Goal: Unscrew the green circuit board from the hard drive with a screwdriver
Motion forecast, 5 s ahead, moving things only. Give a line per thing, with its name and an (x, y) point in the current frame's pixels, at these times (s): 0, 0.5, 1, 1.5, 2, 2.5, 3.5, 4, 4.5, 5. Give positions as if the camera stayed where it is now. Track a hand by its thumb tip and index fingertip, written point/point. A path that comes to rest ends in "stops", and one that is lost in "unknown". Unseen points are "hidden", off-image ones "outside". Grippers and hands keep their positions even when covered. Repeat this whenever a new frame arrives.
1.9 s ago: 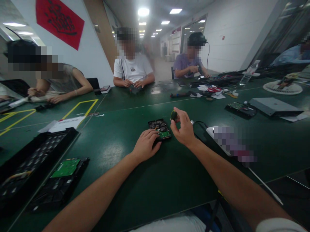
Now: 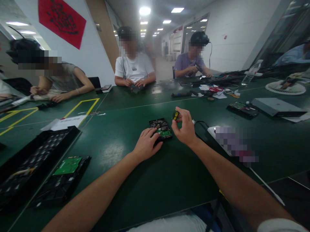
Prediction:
left hand: (161, 142)/(160, 136) (161, 143)/(161, 135) (161, 142)/(161, 132) (161, 143)/(162, 133) (161, 141)/(162, 134) (160, 140)/(159, 135) (160, 140)/(158, 135) (154, 135)/(157, 132) stops

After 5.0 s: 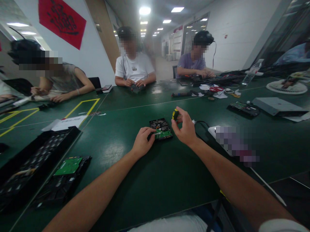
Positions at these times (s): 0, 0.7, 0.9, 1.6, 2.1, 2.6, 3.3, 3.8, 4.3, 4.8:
left hand: (153, 135)/(156, 132) (154, 135)/(158, 130) (153, 135)/(158, 129) (152, 135)/(156, 133) (154, 136)/(154, 135) (154, 136)/(155, 135) (156, 137)/(155, 135) (157, 137)/(156, 132) (158, 138)/(158, 135) (159, 139)/(160, 136)

